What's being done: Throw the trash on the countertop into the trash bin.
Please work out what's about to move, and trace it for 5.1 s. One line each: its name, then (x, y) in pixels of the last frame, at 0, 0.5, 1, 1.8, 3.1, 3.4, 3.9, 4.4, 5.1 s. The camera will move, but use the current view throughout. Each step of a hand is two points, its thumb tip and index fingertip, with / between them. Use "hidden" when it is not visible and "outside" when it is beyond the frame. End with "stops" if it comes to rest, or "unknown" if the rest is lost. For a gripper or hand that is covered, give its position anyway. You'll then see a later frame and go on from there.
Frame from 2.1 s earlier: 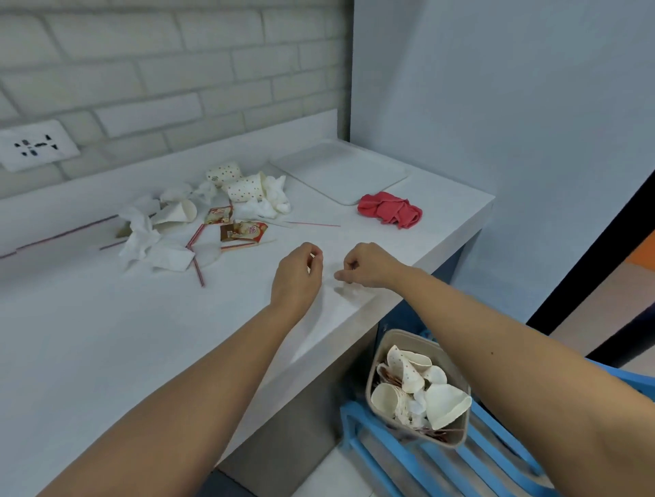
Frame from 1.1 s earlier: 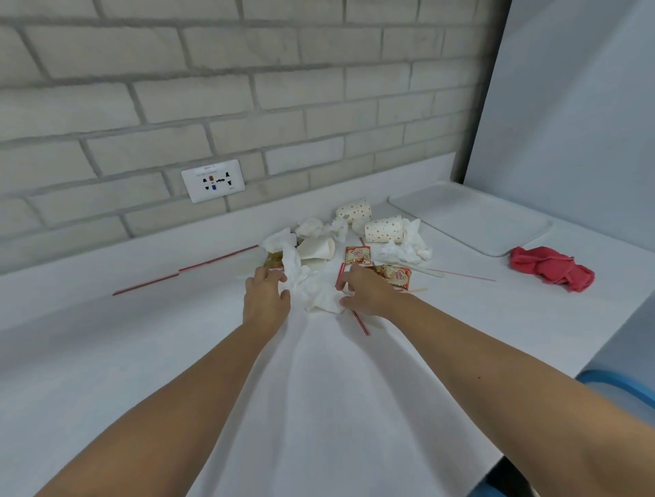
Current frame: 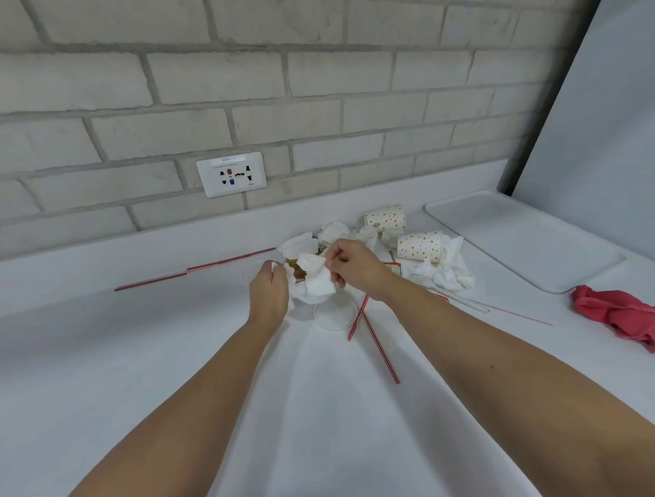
crumpled white tissues: (307, 283) (300, 285) (272, 289) (279, 292) (384, 346) (498, 392) outside outside outside
pair of red straws: (368, 328) (368, 328) (366, 334) (353, 325) (444, 343) (590, 358) outside outside outside
left hand: (277, 264)/(285, 275) (290, 259)/(297, 264) (273, 285)/(268, 284) (271, 280)/(272, 282) (387, 294)/(390, 303) (495, 310)/(472, 308) outside outside outside
right hand: (331, 262)/(330, 264) (353, 290)/(362, 293) (367, 335)/(370, 330) (359, 303)/(359, 305) (437, 330)/(428, 335) (563, 326)/(563, 347) outside outside outside

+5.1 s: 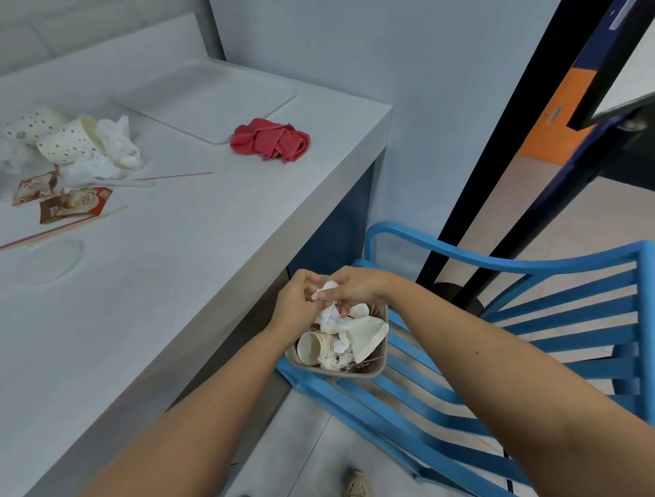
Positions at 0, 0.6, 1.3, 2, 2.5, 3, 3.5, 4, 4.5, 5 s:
crumpled white tissues: (329, 309) (333, 355) (341, 346) stops
red straw and wooden stirrer: (56, 230) (56, 230) (56, 230) (56, 230) (67, 227) (48, 249) (73, 239) (178, 182) (306, 225) (313, 257)
clear plastic lid: (49, 261) (49, 261) (49, 261) (49, 261) (47, 262) (76, 264) (112, 264) (227, 216) (354, 274) (339, 301)
left hand: (331, 296)/(321, 280) (309, 288)/(305, 255) (192, 228)/(191, 222) (39, 226)/(49, 229) (55, 233)/(42, 236) (53, 244)/(45, 245) (46, 250)/(60, 247) (159, 197)/(180, 200) (305, 225)/(317, 230) (312, 261)/(323, 259)
right hand: (313, 299)/(321, 308) (339, 353)/(338, 348) (261, 279)/(271, 280) (75, 266)/(105, 243) (18, 281)/(69, 234) (41, 293)/(85, 246) (91, 268)/(113, 247) (226, 201)/(229, 211) (362, 272)/(361, 281) (353, 284)/(343, 278)

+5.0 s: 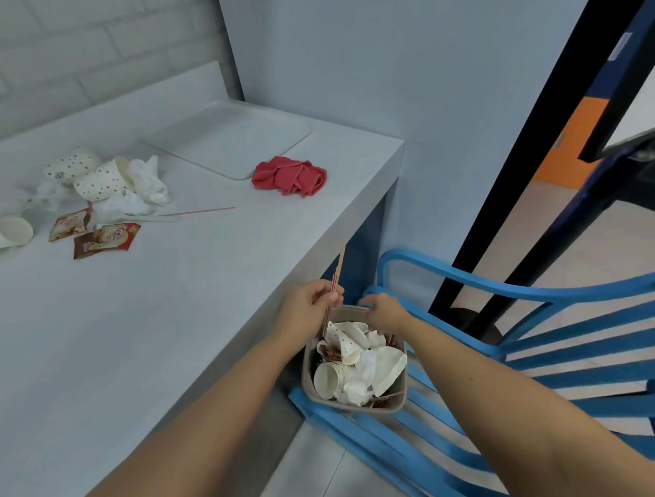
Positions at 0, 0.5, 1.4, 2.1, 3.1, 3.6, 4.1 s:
red straw and wooden stirrer: (334, 290) (349, 292) hidden hidden hidden hidden hidden
brown and red coffee sachet: (105, 240) (105, 240) (105, 240) (105, 240) (116, 237) (122, 247) (107, 257)
clear plastic fork: (154, 218) (154, 218) (154, 218) (154, 218) (154, 218) (138, 229) (161, 240)
left hand: (332, 294)/(344, 292) (344, 304)/(346, 296) (263, 260)/(271, 251) (106, 264)/(115, 260) (122, 231)/(105, 234) (126, 248)/(106, 243) (109, 260)/(100, 259)
right hand: (372, 315)/(361, 308) (343, 285)/(342, 290) (330, 324)/(321, 311) (252, 273)/(267, 282) (159, 233)/(160, 203) (158, 230)/(163, 229) (185, 242)/(191, 231)

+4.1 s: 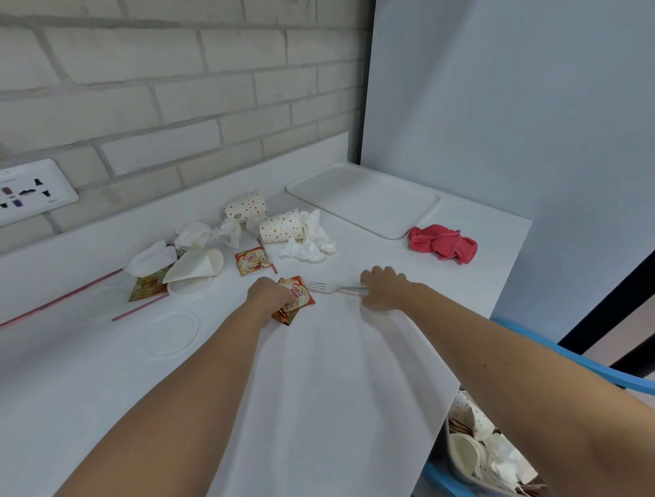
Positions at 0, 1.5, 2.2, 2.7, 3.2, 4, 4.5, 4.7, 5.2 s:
brown and red coffee sachet: (293, 297) (356, 319) (502, 356) (480, 391) (477, 392) (504, 391) (502, 412) stops
clear plastic fork: (340, 288) (447, 258) (575, 363) (560, 463) (538, 494) (538, 494) (538, 494) (538, 494) hidden
left hand: (296, 301)/(280, 297) (370, 324)/(350, 318) (522, 364)/(510, 346) (501, 399)/(493, 392) (504, 399)/(491, 385) (504, 383)/(497, 358) (521, 353)/(520, 341) (505, 314)/(503, 312) (372, 282)/(375, 286)
right hand: (370, 294)/(366, 283) (449, 267)/(451, 281) (554, 359)/(567, 379) (553, 471)/(563, 481) (561, 430)/(528, 419) (539, 392)/(524, 379) (512, 360)/(508, 360) (498, 337)/(508, 340) (408, 294)/(423, 298)

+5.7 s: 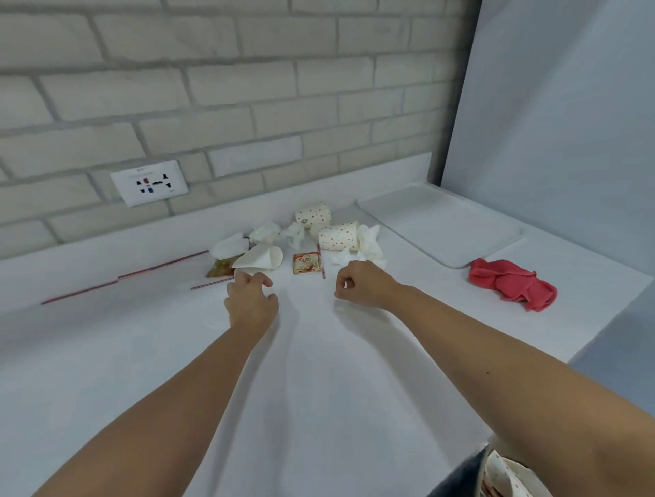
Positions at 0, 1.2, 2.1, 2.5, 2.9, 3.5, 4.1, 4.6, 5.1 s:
clear plastic lid: hidden (238, 283) (297, 255) (432, 282) (561, 341) (597, 429) (581, 455) (600, 465) (572, 482)
crushed white paper cup: (260, 257) (254, 249) (325, 243) (476, 288) (624, 376) outside outside stops
left hand: (270, 292)/(266, 283) (236, 273)/(230, 272) (298, 248)/(291, 237) (436, 271)/(417, 240) (566, 329)/(538, 305) (599, 420)/(569, 392) (591, 446)/(564, 426) (599, 443)/(573, 408) (590, 432)/(573, 395)
right hand: (337, 291)/(340, 293) (264, 256)/(262, 245) (325, 235)/(330, 228) (479, 274)/(477, 269) (619, 336)/(598, 317) outside/(566, 482) (597, 464)/(573, 430) (616, 468)/(606, 444) outside/(576, 456)

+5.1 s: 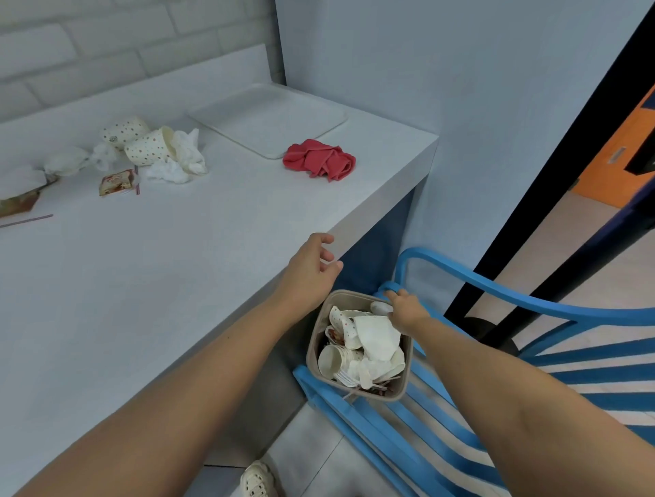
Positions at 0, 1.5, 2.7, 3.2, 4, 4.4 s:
left hand: (339, 256)/(333, 233) outside outside outside outside outside
right hand: (396, 311)/(386, 290) (44, 221)/(58, 225) outside outside outside outside

